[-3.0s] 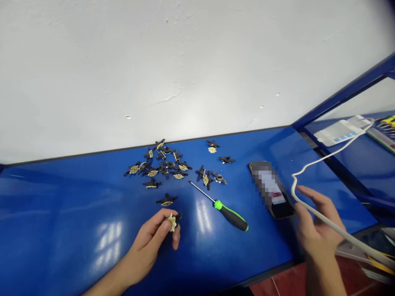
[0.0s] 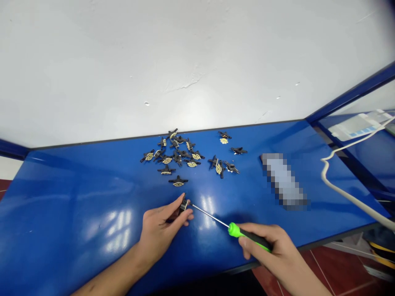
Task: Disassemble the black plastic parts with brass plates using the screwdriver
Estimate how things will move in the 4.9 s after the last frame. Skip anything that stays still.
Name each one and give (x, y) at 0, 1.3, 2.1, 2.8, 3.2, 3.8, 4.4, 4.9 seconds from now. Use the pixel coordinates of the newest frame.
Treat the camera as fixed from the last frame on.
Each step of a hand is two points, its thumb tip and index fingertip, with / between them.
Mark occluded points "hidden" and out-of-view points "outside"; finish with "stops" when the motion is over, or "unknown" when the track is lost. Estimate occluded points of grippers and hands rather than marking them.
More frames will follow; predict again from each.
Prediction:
green and black screwdriver: (236, 231) (237, 226) (238, 228) (242, 227) (240, 225) (234, 226) (216, 232) (197, 241)
black plastic part with brass plate: (183, 207) (186, 209) (188, 205) (189, 207) (185, 207) (183, 205) (181, 197) (172, 195)
left hand: (189, 212)/(188, 195) (188, 217)/(191, 198) (193, 213)/(197, 192) (191, 213)/(195, 194) (186, 212)/(191, 193) (187, 205)/(191, 194) (182, 195)/(189, 194) (173, 194)/(176, 191)
right hand: (238, 235)/(235, 239) (237, 219)/(245, 241) (248, 222)/(237, 220) (247, 237)/(242, 221) (245, 231)/(237, 224) (243, 233)/(238, 221) (221, 241)/(218, 237) (277, 202)/(281, 191)

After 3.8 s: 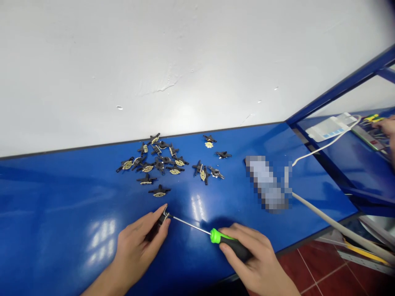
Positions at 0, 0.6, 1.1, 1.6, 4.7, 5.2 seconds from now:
green and black screwdriver: (217, 237) (199, 246) (177, 259) (178, 256) hidden hidden
black plastic part with brass plate: (162, 220) (160, 211) (152, 207) (154, 204) hidden hidden
left hand: (166, 220)/(171, 206) (160, 209)/(169, 206) (153, 207)/(156, 204) (154, 204)/(158, 202) unknown
right hand: (226, 244)/(221, 231) (203, 255)/(201, 251) (259, 208)/(263, 197) (259, 216)/(263, 204) (274, 188)/(273, 171) (274, 182)/(272, 169)

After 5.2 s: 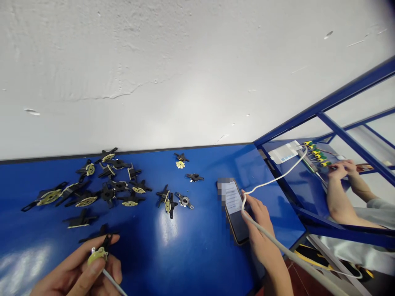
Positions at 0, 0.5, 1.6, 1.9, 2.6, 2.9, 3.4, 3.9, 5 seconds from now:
green and black screwdriver: hidden outside outside outside outside outside outside (187, 293) (185, 287)
black plastic part with brass plate: hidden (102, 253) (93, 253) (105, 255) (113, 263) (113, 264) (115, 269) (116, 273) (113, 264)
right hand: (243, 209)/(241, 193) (244, 205)/(242, 198) outside/(152, 294) outside/(178, 287) outside/(179, 288) outside/(180, 289) outside/(184, 294) (192, 291)/outside outside/(191, 277)

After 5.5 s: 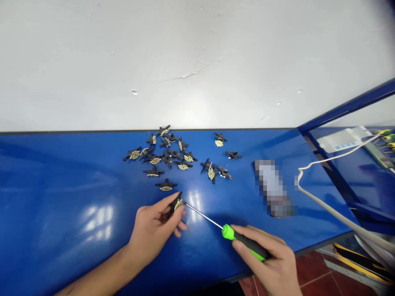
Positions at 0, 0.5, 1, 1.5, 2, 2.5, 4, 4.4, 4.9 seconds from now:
green and black screwdriver: (229, 233) (231, 234) (225, 229) (229, 226) (228, 225) (226, 228) (219, 248) (223, 232) (205, 218)
black plastic part with brass plate: (177, 205) (178, 210) (177, 205) (178, 205) (177, 204) (175, 202) (177, 205) (179, 211) (180, 215)
left hand: (182, 208)/(184, 194) (182, 212)/(185, 195) (184, 207)/(184, 192) (185, 207)/(185, 192) (183, 207)/(186, 191) (183, 206)/(184, 191) (182, 208)/(185, 195) (185, 215)/(189, 202) (184, 220)/(191, 203)
right hand: (235, 240)/(232, 229) (239, 228)/(238, 249) (243, 227)/(234, 224) (255, 228)/(245, 224) (252, 228)/(250, 221) (244, 232)/(252, 223) (221, 259)/(220, 257) (206, 225)/(209, 238) (189, 211)/(193, 230)

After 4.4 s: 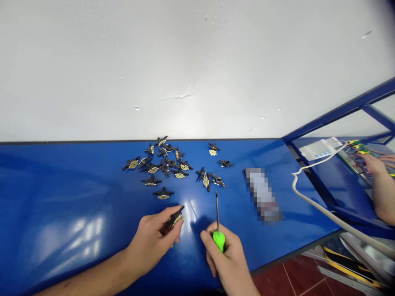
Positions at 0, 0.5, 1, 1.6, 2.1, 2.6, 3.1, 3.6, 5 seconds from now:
green and black screwdriver: (218, 238) (201, 225) (199, 218) (208, 216) (201, 214) (201, 213) (204, 212) (212, 242) (211, 243)
black plastic part with brass plate: (176, 219) (178, 223) (177, 223) (175, 219) (176, 216) (174, 220) (175, 211) (172, 209) (173, 208)
left hand: (182, 223)/(186, 210) (181, 228)/(188, 210) (179, 228)/(189, 210) (181, 220)/(177, 215) (180, 223)/(183, 212) (177, 221)/(180, 212) (178, 214)/(181, 203) (174, 213)/(177, 204) (176, 211)/(178, 204)
right hand: (202, 232)/(205, 245) (186, 219)/(189, 238) (184, 221)/(187, 230) (197, 214)/(197, 221) (195, 212)/(193, 216) (191, 208)/(193, 213) (204, 218)/(203, 204) (211, 250)/(215, 236) (214, 251)/(212, 238)

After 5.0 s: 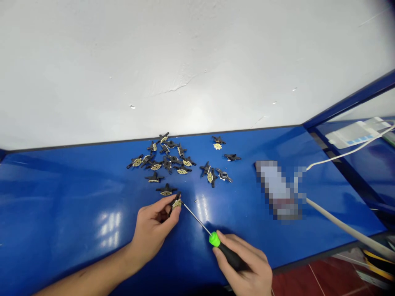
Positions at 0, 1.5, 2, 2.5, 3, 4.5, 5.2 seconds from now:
green and black screwdriver: (215, 239) hidden hidden (226, 236) (226, 233) (221, 220) (224, 234)

